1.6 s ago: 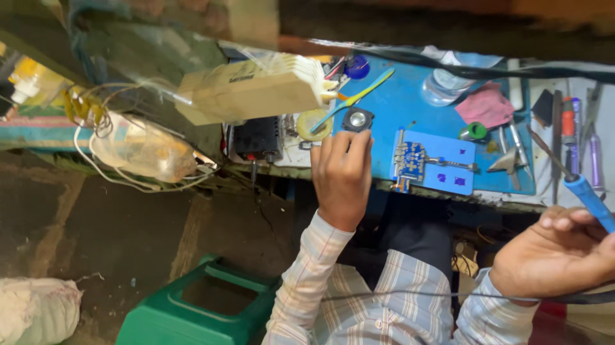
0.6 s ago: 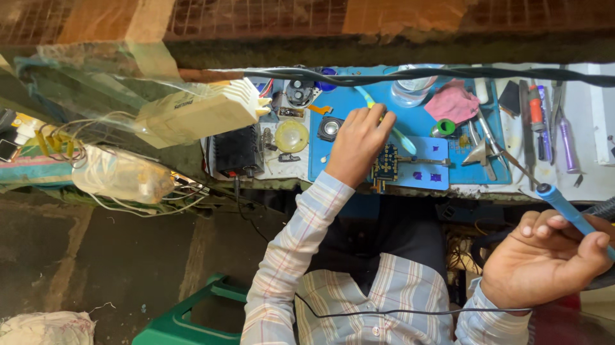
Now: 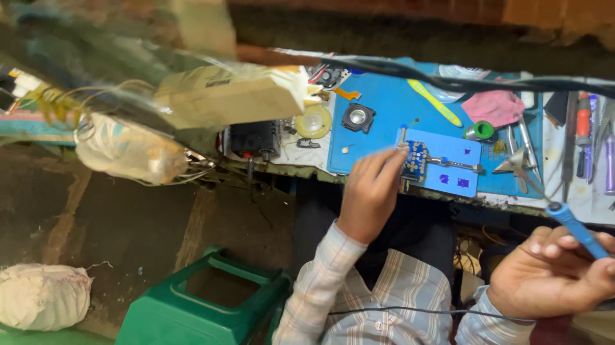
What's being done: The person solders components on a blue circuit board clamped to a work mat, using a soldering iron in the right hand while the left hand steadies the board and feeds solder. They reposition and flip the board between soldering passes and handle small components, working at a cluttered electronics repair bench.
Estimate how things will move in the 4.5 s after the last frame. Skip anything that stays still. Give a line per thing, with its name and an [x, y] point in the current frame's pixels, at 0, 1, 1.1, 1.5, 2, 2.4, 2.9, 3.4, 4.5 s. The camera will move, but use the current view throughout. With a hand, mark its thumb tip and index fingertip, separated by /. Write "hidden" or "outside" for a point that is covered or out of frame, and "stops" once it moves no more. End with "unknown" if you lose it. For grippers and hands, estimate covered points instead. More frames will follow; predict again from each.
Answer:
blue-handled soldering iron: [565, 218] [470, 226] [466, 222] [451, 217] [450, 215] [448, 215] stops
left hand: [396, 172]/[402, 154] [397, 202]/[405, 203] [397, 202]/[404, 203] [398, 201]/[406, 202] [399, 201]/[407, 203] [400, 202]/[408, 203] [399, 203]/[407, 204] [399, 206]/[407, 205] [387, 225]/[396, 224]
right hand: [608, 271]/[579, 251] [490, 250]/[492, 237] [483, 247]/[485, 233] [470, 236]/[475, 225] [465, 231]/[468, 222] [463, 234]/[467, 224] [461, 233]/[465, 225] [454, 233]/[461, 225] [453, 235]/[460, 226]

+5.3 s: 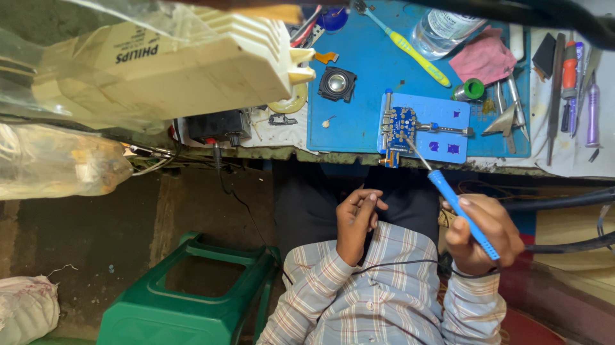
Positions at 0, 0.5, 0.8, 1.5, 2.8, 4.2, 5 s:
blue-handled soldering iron: [446, 190] [436, 184] [438, 184] [438, 184] [449, 204] [446, 206] [445, 207]
right hand: [457, 220]/[467, 201] [448, 203]/[452, 191] [451, 204]/[455, 193] [449, 206]/[456, 193] [465, 231]/[467, 212] [459, 226]/[460, 214] [458, 232]/[461, 217]

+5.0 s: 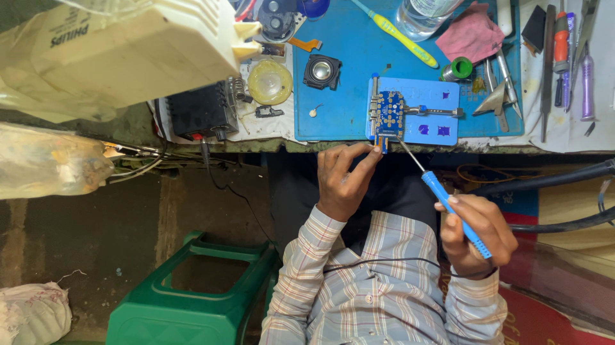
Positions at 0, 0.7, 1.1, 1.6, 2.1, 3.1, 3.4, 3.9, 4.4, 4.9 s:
blue-handled soldering iron: [438, 191] [445, 186] [430, 188] [436, 190] [438, 190] [428, 192] [433, 192] [428, 191] stops
left hand: [376, 157]/[378, 148] [375, 157]/[377, 148] [375, 158]/[375, 150] [376, 157]/[376, 149] [377, 157]/[376, 149] [376, 157]/[374, 150] [377, 157]/[374, 151] [377, 157]/[374, 151] [363, 155]/[357, 150] [350, 149]/[346, 143]
right hand: [452, 214]/[455, 200] [463, 209]/[463, 193] [444, 208]/[446, 195] [448, 212]/[450, 198] [449, 215]/[452, 198] [441, 216]/[444, 201] [444, 215]/[448, 199] [440, 217]/[444, 200] stops

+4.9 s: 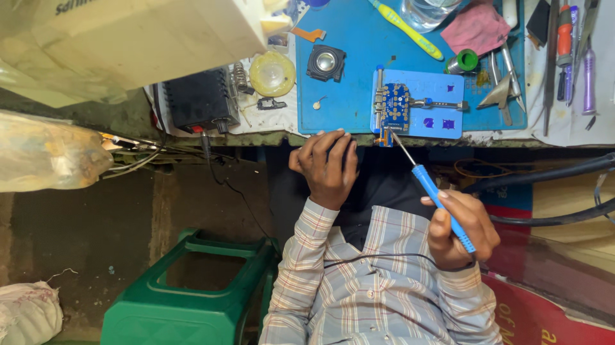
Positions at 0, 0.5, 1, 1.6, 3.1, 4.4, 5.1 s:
blue-handled soldering iron: [429, 185] [439, 184] [447, 180] [450, 171] [448, 172] [446, 172] [443, 176]
right hand: [440, 210]/[444, 194] [452, 209]/[453, 190] [471, 200]/[464, 186] [479, 188]/[469, 176] [476, 189]/[466, 176] [470, 189]/[462, 176] [465, 197]/[461, 181]

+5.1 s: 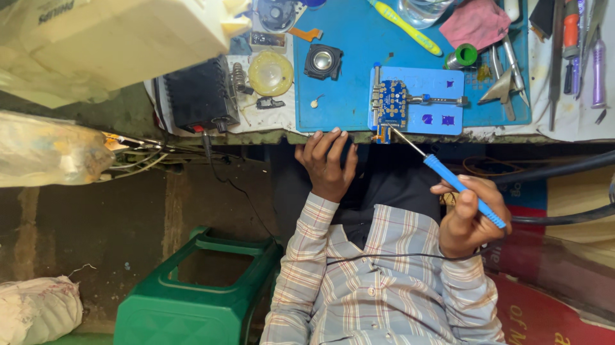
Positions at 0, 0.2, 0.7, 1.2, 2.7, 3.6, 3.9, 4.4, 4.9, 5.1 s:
blue-handled soldering iron: [444, 172] [436, 173] [424, 179] [421, 185] [419, 181] [419, 183] [420, 184] [417, 181] [424, 184] [419, 179]
right hand: [465, 193]/[462, 178] [458, 193]/[455, 178] [437, 202]/[438, 188] [432, 204]/[432, 191] [430, 201]/[431, 188] [430, 204]/[431, 190] [428, 202]/[430, 189] [427, 199]/[430, 185] [434, 201]/[435, 189] [428, 199]/[430, 185]

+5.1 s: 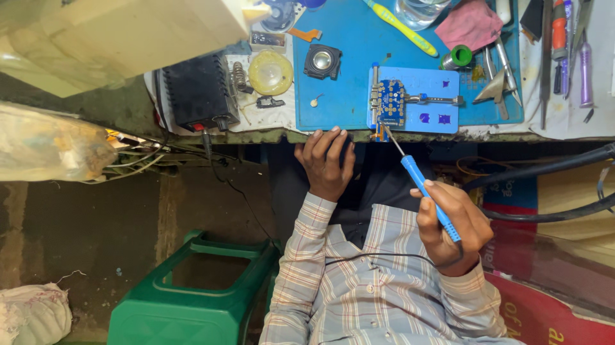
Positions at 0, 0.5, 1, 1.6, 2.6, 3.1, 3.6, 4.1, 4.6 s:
blue-handled soldering iron: [417, 176] [420, 180] [419, 179] [424, 185] [423, 188] [422, 190] [421, 181] [421, 193] [486, 172]
left hand: [350, 143]/[343, 134] [351, 143]/[343, 133] [350, 144]/[343, 134] [361, 141]/[360, 131] [367, 142]/[365, 134] stops
right hand: [427, 196]/[428, 182] [430, 199]/[433, 187] [427, 197]/[429, 184] [438, 205]/[440, 192] [436, 208]/[435, 195] [434, 210]/[434, 196] [432, 202]/[433, 190] [434, 216]/[434, 201] [483, 207]/[497, 187]

